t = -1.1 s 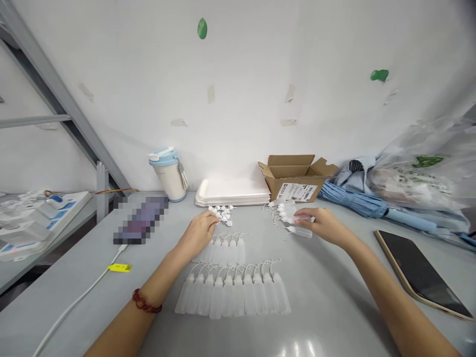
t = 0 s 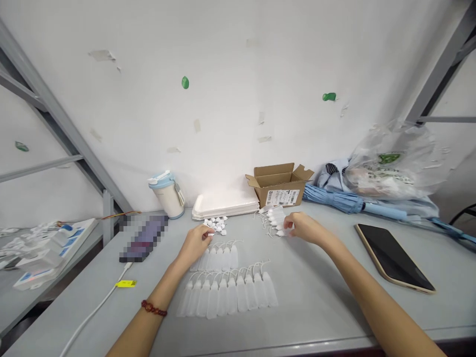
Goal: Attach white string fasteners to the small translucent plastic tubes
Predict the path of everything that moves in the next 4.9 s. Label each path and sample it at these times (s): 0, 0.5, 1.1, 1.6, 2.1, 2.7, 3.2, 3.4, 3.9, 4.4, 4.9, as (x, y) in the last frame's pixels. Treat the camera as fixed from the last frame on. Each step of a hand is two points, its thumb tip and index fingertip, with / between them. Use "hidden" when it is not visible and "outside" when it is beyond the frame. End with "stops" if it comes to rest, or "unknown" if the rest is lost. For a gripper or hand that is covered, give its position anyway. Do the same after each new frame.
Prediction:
small translucent plastic tube: (270, 290) (270, 290) (275, 271) (250, 243) (241, 251) (245, 250) (250, 247) (249, 251) (250, 251) (251, 254) (248, 242)
small white cap: hidden (212, 231) (224, 236) (234, 241) (232, 236) (234, 240) (238, 245) (238, 248) (237, 250) (239, 253) (236, 245)
left hand: (211, 234)/(216, 233) (214, 233)/(218, 231) (224, 238)/(227, 234) (235, 240)/(236, 234) (232, 234)/(234, 232) (234, 237)/(238, 234) (239, 243)/(244, 247) (239, 243)/(243, 250) (239, 247)/(245, 251) (243, 251)/(247, 252) (240, 247)/(238, 243)
right hand: (292, 233)/(286, 231) (283, 249)/(291, 261) (277, 272)/(293, 279) (246, 244)/(251, 256) (238, 250)/(238, 265) (243, 240)/(241, 253) (247, 233)/(249, 246) (247, 234)/(250, 248) (246, 235)/(249, 247) (246, 237)/(250, 249) (244, 240)/(245, 242)

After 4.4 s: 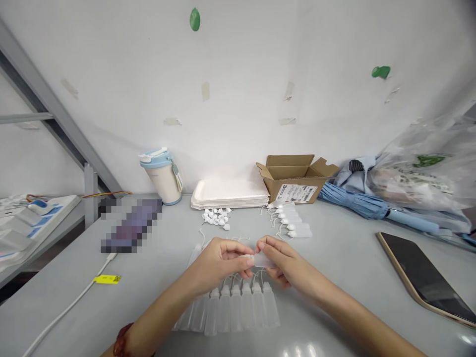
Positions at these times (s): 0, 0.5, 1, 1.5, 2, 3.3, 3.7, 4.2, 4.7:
small translucent plastic tube: (263, 261) (259, 246) (258, 247) (259, 246) (261, 245) (260, 248) (260, 248) (263, 255) (262, 250)
small white cap: (250, 260) (246, 249) (246, 249) (246, 247) (248, 248) hidden hidden hidden hidden
left hand: (255, 259)/(258, 258) (252, 252)/(247, 245) (253, 254)/(240, 245) (253, 250)/(249, 263) (255, 251)/(256, 267) (253, 250)/(251, 271) (254, 249)/(247, 273) (253, 248)/(246, 275) (251, 248)/(252, 265)
right hand: (259, 241)/(263, 255) (258, 246)/(256, 246) (262, 242)/(258, 250) (263, 241)/(257, 247) (266, 239)/(257, 246) (265, 239)/(260, 252) (265, 239)/(263, 256) (264, 259)/(253, 254) (263, 246)/(254, 252)

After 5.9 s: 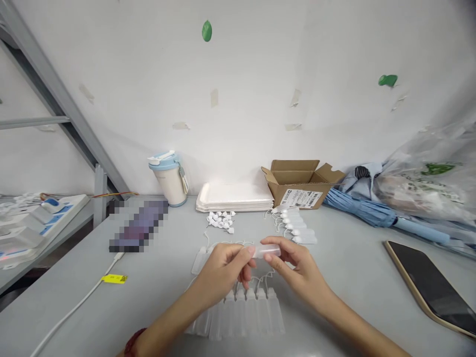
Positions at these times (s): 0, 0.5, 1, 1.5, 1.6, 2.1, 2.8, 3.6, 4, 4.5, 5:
small translucent plastic tube: (267, 251) (265, 253) (263, 253) (291, 214) (295, 206) (290, 213) stops
small translucent plastic tube: hidden hidden hidden (244, 261) (244, 261) (244, 261) (244, 261) (244, 261) (244, 261) (245, 261) (257, 249)
small white cap: hidden hidden (251, 255) (281, 210) (285, 204) (281, 214) hidden hidden hidden hidden hidden
left hand: (255, 247)/(254, 273) (254, 248)/(254, 274) (258, 258)/(251, 278) (227, 230)/(233, 232) (229, 233)/(235, 234) (226, 234)/(233, 235) (233, 234)/(233, 230) (231, 234)/(233, 230) (232, 235)/(233, 229) (229, 233)/(228, 220) (235, 238)/(235, 227)
right hand: (266, 252)/(260, 250) (269, 252)/(261, 257) (269, 246)/(275, 262) (293, 212)/(287, 211) (298, 206)/(292, 204) (295, 214)/(290, 208) (251, 277)/(240, 265) unknown

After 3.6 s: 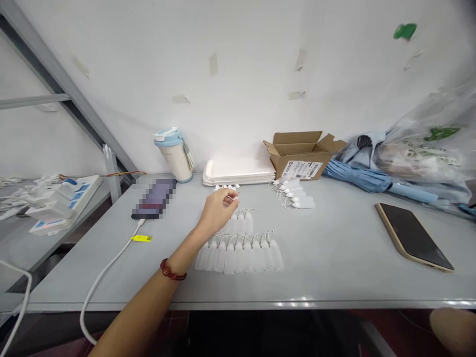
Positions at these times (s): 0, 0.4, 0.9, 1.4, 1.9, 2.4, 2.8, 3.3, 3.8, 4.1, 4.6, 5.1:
small translucent plastic tube: (249, 224) (249, 224) (250, 224) (261, 215) (253, 209) (254, 209) (257, 208) (258, 209) (259, 209) (261, 210) (256, 206) (260, 203)
small white cap: (236, 199) (238, 200) (233, 194) (237, 200) (243, 200) (247, 203) (248, 205) (249, 208) (250, 207) (252, 209) (246, 205) (251, 203)
left hand: (237, 200)/(239, 197) (238, 201)/(239, 197) (235, 200)/(234, 190) (241, 204)/(241, 196) (245, 201)/(246, 196) (248, 204)/(249, 202) (252, 209)/(253, 203) (252, 203)/(252, 216) (252, 202)/(251, 220) (256, 209)/(255, 212) (249, 198)/(249, 214) (253, 202)/(253, 215)

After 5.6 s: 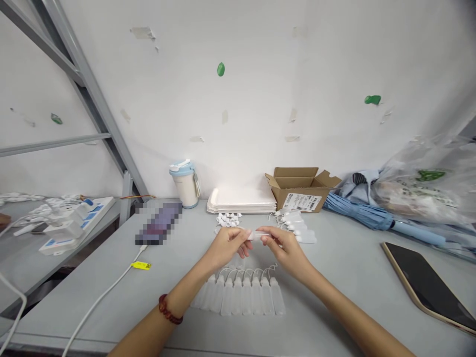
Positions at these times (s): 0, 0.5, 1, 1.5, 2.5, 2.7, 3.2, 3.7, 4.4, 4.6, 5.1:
small translucent plastic tube: (259, 236) (259, 239) (257, 239) (257, 239) (293, 209) (299, 207) (296, 211) (295, 213) (294, 214) stops
small white cap: (249, 236) (250, 239) (248, 239) (249, 238) (283, 207) (289, 207) (288, 210) (286, 213) hidden hidden hidden
left hand: (255, 231)/(252, 248) (255, 236)/(249, 249) (252, 234)/(250, 251) (253, 240)/(250, 254) (218, 222)/(221, 221) (219, 225)/(224, 220) (219, 225)/(224, 222) (221, 224)/(227, 224) (217, 222)/(225, 222) (216, 220)/(223, 220) (223, 218)/(224, 219)
right hand: (263, 236)/(255, 235) (260, 236)/(255, 241) (261, 235)/(255, 242) (261, 233)/(268, 248) (294, 208)/(288, 205) (301, 208)/(296, 203) (296, 211)/(287, 207) (297, 213)/(289, 209) (292, 214)/(285, 208) (269, 231)/(261, 223) (250, 262)/(240, 260)

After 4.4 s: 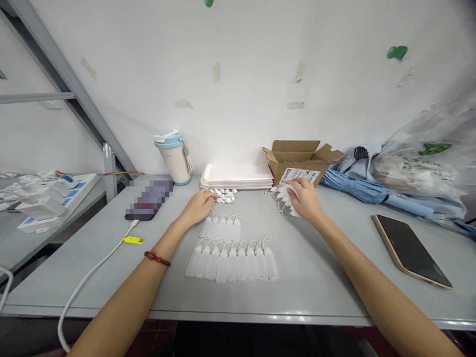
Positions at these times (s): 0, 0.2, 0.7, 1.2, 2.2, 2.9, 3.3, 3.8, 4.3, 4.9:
small translucent plastic tube: (237, 229) (237, 229) (237, 229) (237, 229) (253, 225) (253, 216) (249, 217) (250, 218) (253, 217) (252, 213)
small white cap: hidden hidden (217, 192) (224, 196) (223, 197) (236, 208) (240, 206) (244, 210) stops
left hand: (212, 198)/(219, 198) (210, 195)/(218, 195) (217, 193)/(218, 195) (227, 196)/(225, 198) (227, 199)/(226, 199) (238, 206)/(240, 208) (241, 205)/(246, 204) (242, 209)/(250, 209) (240, 207)/(245, 210) (245, 206)/(243, 223)
right hand: (289, 189)/(282, 183) (265, 205)/(257, 197) (244, 234)/(235, 233) (245, 231)/(236, 231) (253, 221)/(248, 227) (254, 220)/(249, 224) (249, 229)/(246, 231) (260, 228)/(251, 232) (267, 225)/(247, 223) (261, 213)/(259, 219)

